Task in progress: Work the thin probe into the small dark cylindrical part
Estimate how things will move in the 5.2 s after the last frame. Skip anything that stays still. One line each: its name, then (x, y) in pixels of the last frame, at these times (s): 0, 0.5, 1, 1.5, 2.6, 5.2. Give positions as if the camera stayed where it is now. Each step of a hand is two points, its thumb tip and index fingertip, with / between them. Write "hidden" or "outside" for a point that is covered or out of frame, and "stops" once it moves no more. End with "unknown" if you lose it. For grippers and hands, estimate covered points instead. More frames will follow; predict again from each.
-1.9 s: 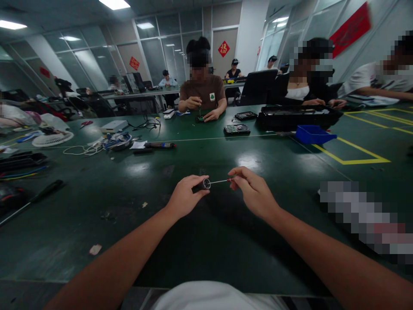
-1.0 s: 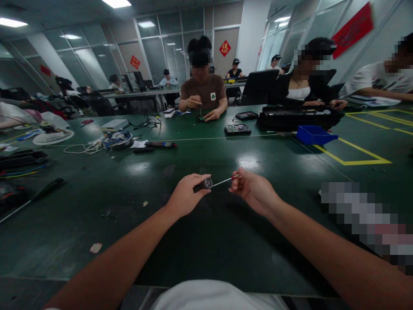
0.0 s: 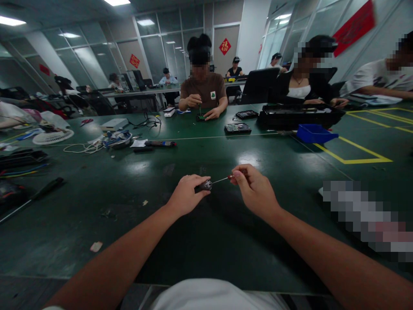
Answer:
small round metal insert: (209, 185) (210, 197) hidden hidden hidden hidden
left hand: (208, 191)/(211, 177) (204, 186)/(204, 177) (211, 197)/(210, 192) (204, 192)/(204, 188) unknown

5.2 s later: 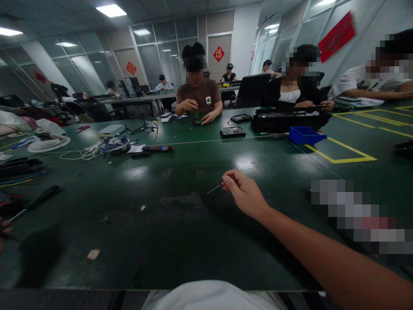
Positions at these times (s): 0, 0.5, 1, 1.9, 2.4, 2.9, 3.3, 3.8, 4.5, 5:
right hand: (225, 177)/(222, 181) (225, 177)/(222, 180) (225, 177)/(222, 181) (228, 175)/(225, 176) (226, 177)/(223, 175) (228, 174)/(225, 174) (226, 176)/(225, 180) (228, 175)/(224, 172) (232, 168)/(229, 173) (232, 169)/(229, 173)

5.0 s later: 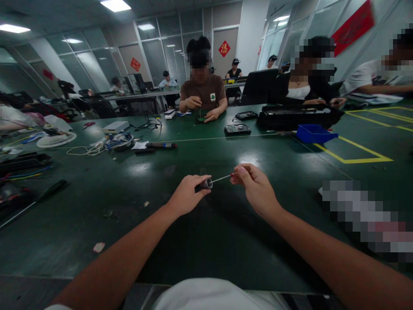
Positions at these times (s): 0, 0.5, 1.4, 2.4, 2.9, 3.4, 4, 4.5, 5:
right hand: (237, 167)/(234, 171) (235, 169)/(232, 173) (233, 172)/(229, 178) (234, 170)/(230, 171) (233, 171)/(232, 171) (234, 168)/(232, 170) (236, 166)/(234, 170) (234, 167)/(231, 171) (232, 168)/(231, 172)

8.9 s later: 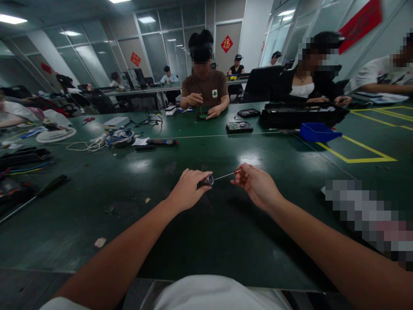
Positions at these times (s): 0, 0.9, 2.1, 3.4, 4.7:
right hand: (240, 162)/(239, 169) (237, 167)/(235, 170) (237, 169)/(229, 171) (236, 166)/(233, 169) (239, 165)/(236, 169)

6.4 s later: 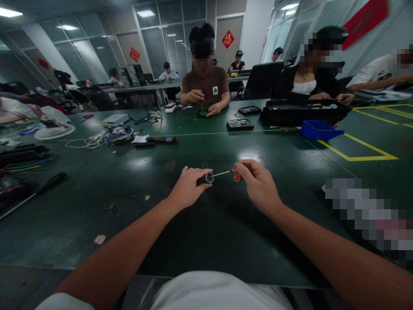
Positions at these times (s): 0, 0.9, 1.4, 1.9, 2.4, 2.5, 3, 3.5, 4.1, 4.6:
small dark cylindrical part: (205, 179) (206, 178) (202, 177) (203, 176) (203, 179) (203, 178) (203, 175) (204, 179) (197, 170) hidden
small round metal insert: (210, 177) (211, 177) (207, 176) (208, 175) (208, 178) (208, 178) (208, 174) (209, 179) (213, 187) (214, 187)
left hand: (209, 184)/(213, 171) (209, 182)/(214, 170) (205, 181)/(211, 170) (207, 182)/(211, 169) (208, 184)/(212, 172) (208, 184)/(212, 172) (206, 181)/(212, 169) (206, 184)/(212, 173) (202, 175)/(203, 166) (218, 191)/(216, 185)

